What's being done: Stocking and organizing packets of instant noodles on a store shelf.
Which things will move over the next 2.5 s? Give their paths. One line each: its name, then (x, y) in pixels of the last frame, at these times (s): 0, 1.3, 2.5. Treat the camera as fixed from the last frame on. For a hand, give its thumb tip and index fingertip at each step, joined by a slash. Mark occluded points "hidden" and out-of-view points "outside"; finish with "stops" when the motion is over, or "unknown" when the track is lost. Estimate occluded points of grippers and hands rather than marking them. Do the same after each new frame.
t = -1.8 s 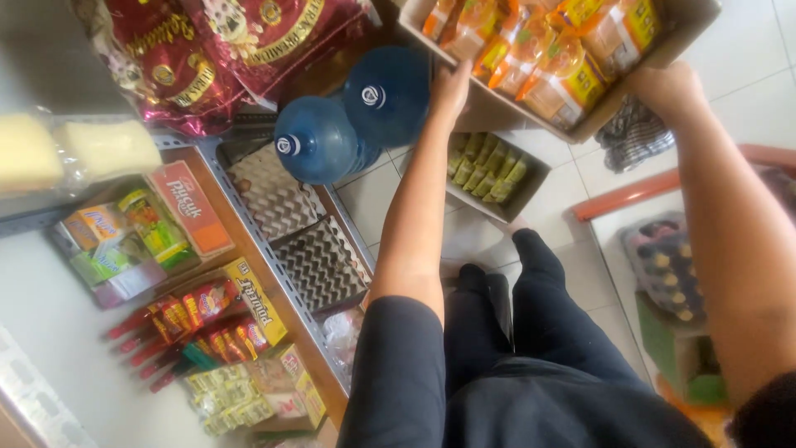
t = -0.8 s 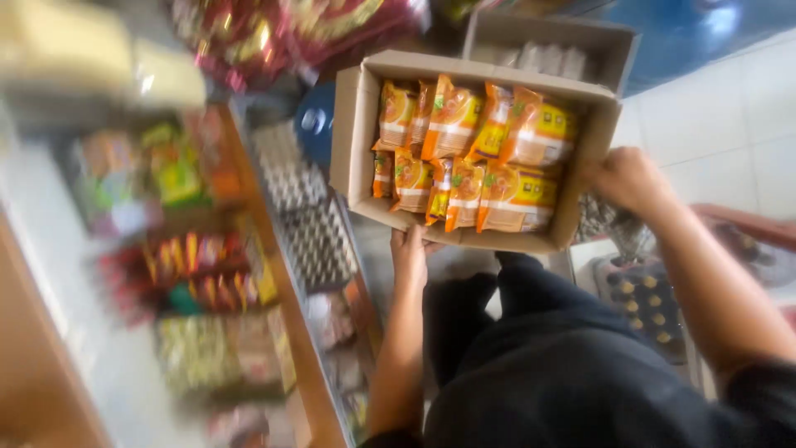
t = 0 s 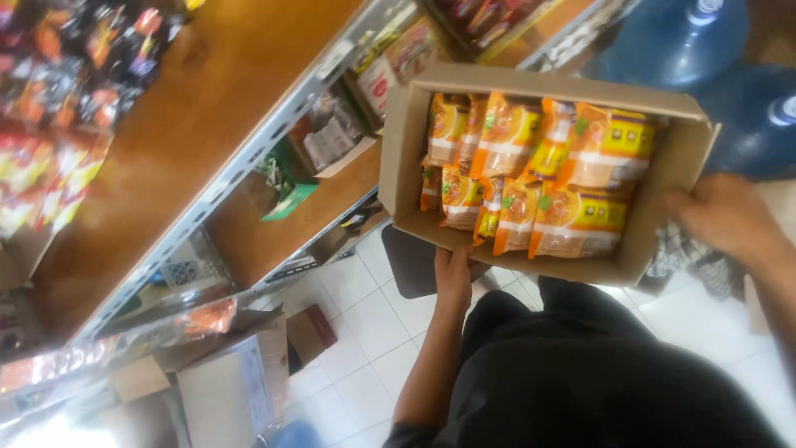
open cardboard box of noodles: (541, 177) (476, 153) (441, 135)
black and white checked cloth: (690, 255) (631, 164) (566, 119)
left hand: (466, 245)/(463, 230) (449, 219)/(445, 207) (379, 231)/(382, 228)
right hand: (671, 198)/(693, 221) (584, 118)/(608, 128) (518, 84)/(541, 84)

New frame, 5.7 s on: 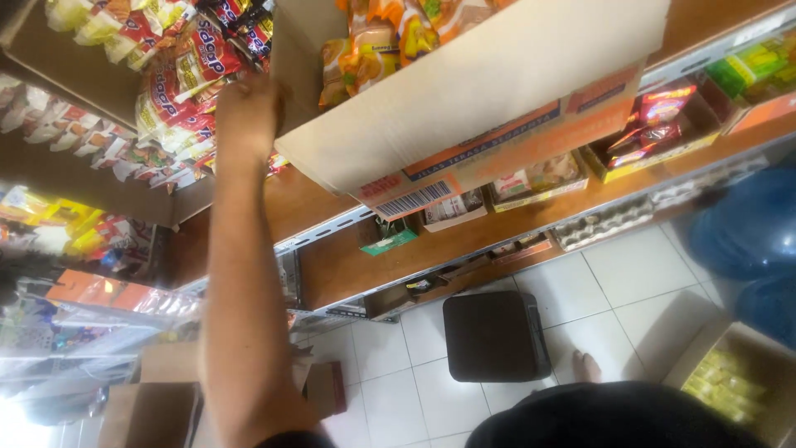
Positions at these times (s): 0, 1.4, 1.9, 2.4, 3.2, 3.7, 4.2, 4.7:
open cardboard box of noodles: (460, 87) hidden hidden (500, 72) (493, 75) (466, 76) (483, 95) (508, 121)
black and white checked cloth: hidden (601, 335) (603, 389) (602, 395) outside outside (709, 133) (584, 171)
dark plastic stool: (495, 336) (568, 315) (541, 294) (579, 322) (556, 357) stops

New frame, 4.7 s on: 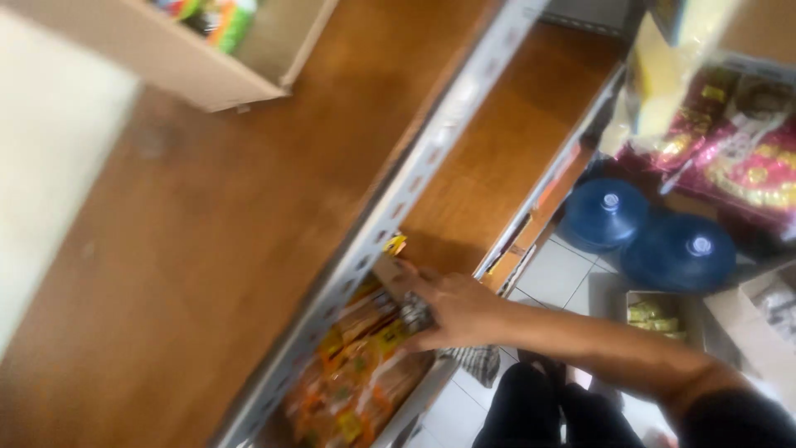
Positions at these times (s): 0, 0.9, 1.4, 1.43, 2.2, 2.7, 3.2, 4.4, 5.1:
open cardboard box of noodles: (367, 367) (364, 396) (317, 418) (315, 413) (331, 399) (325, 437) stops
black and white checked cloth: (450, 339) (476, 362) (477, 374) (477, 374) (487, 353) (503, 336) (502, 384) (391, 400) (564, 322)
orange Sedaap noodle packet: hidden (402, 343) (402, 343) (402, 343) (387, 307) (362, 334) (442, 330) (434, 270) (494, 289)
right hand: (407, 354)/(404, 285) (432, 316)/(418, 282) (434, 326)/(423, 295) (435, 328)/(424, 296) (472, 355)/(461, 320) (491, 319)/(498, 276) (458, 360)/(450, 310) (391, 417)/(359, 412) (506, 360)/(539, 308)

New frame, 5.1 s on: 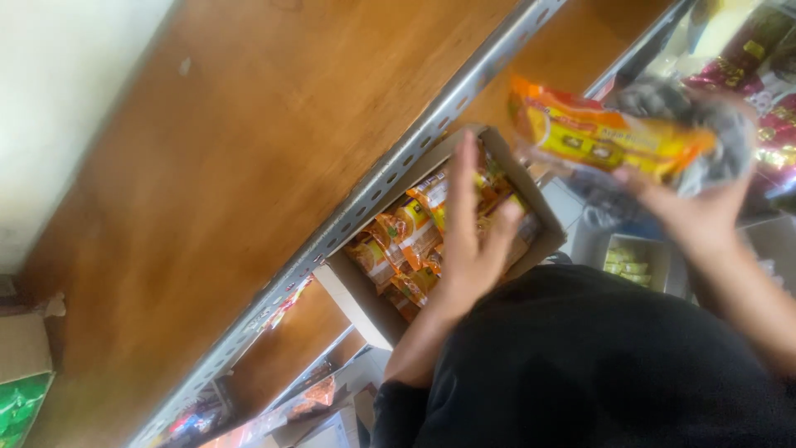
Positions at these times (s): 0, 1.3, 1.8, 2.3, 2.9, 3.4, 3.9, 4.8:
black and white checked cloth: (678, 143) (605, 212) (646, 127) (585, 122) (590, 210) (587, 106) (575, 109) (500, 175)
orange Sedaap noodle packet: (603, 134) (535, 192) (526, 191) (517, 188) (477, 151) (471, 33) hidden hidden
orange Sedaap noodle packet: hidden hidden hidden hidden hidden (426, 202) (446, 175) (473, 139)
left hand: (513, 203)/(465, 142) (494, 228)/(489, 171) (461, 199)/(489, 193) (469, 218)/(495, 208) (367, 148)/(407, 142) (365, 232)/(373, 184) (434, 187)/(426, 194) (452, 191)/(440, 171)
right hand: (614, 178)/(651, 139) (571, 208)/(565, 155) (596, 174)/(614, 111) (543, 162)/(578, 145) (582, 176)/(575, 120) (590, 20)/(604, 25) (580, 59)/(591, 56) (506, 168)/(495, 149)

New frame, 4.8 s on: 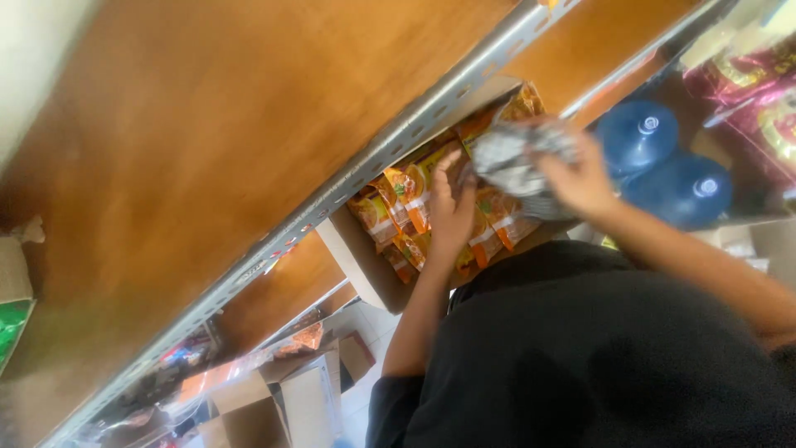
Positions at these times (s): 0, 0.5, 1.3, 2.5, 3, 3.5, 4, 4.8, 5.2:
black and white checked cloth: (525, 162) (671, 131) (591, 181) (575, 128) (649, 225) (677, 184) (599, 200) (680, 231) outside
orange Sedaap noodle packet: (500, 118) (515, 121) (475, 144) (584, 95) (602, 133) (581, 162) (599, 161) (601, 172) (373, 90)
left hand: (469, 173)/(459, 150) (537, 160)/(529, 108) (440, 176)/(433, 161) (536, 181)/(553, 141) (510, 132)/(555, 120) (544, 164)/(593, 146) (523, 215)/(563, 164) (567, 256)/(495, 142) (395, 128)/(327, 50)
right hand: (533, 155)/(524, 132) (703, 122)/(708, 107) (582, 171)/(579, 152) (519, 213)/(529, 182) (656, 162)/(656, 120) (633, 226)/(656, 198) (556, 256)/(546, 254) (636, 218)/(663, 138) outside

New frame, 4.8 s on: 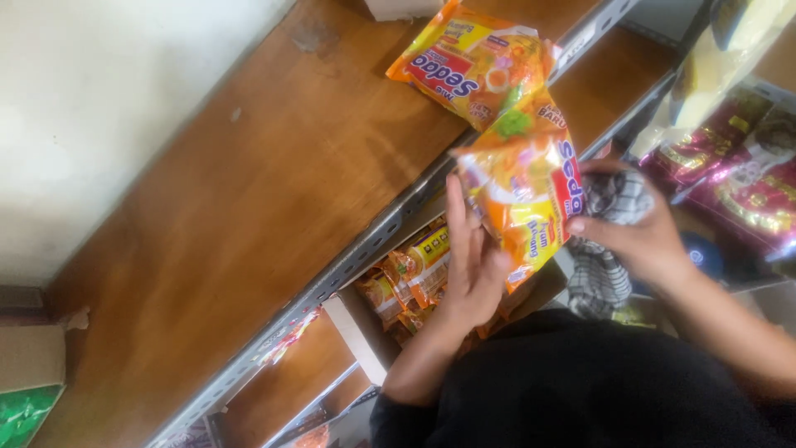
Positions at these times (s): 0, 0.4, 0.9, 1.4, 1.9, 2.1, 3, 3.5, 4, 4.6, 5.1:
black and white checked cloth: (609, 236) (645, 56) (526, 53) (617, 31) (611, 127) (553, 187) (559, 191) (605, 181) (532, 213) (494, 208) (606, 222)
orange Sedaap noodle packet: (470, 62) (470, 62) (460, 26) outside hidden hidden hidden hidden hidden hidden hidden
orange Sedaap noodle packet: (525, 187) (363, 142) (415, 105) outside outside hidden hidden hidden hidden hidden hidden
orange Sedaap noodle packet: hidden hidden hidden hidden hidden hidden hidden hidden (392, 261) (480, 195) (550, 200)
left hand: (505, 239)/(449, 173) (379, 168)/(335, 124) (425, 117)/(385, 73) (534, 0)/outside (579, 98)/(540, 35) (501, 164)/(502, 148) (520, 187)/(528, 160) (487, 208)/(464, 179) (419, 241)/(412, 246) (511, 224)/(499, 212) (487, 201)/(492, 203)
right hand: (573, 229)/(580, 172) (610, 65)/(621, 33) (488, 97)/(489, 27) outside (683, 47)/(612, 67) (569, 181)/(566, 143) (597, 228)/(586, 178) (610, 181)/(615, 157) (552, 219)/(533, 199) (496, 251)/(482, 201) (587, 209)/(580, 182)

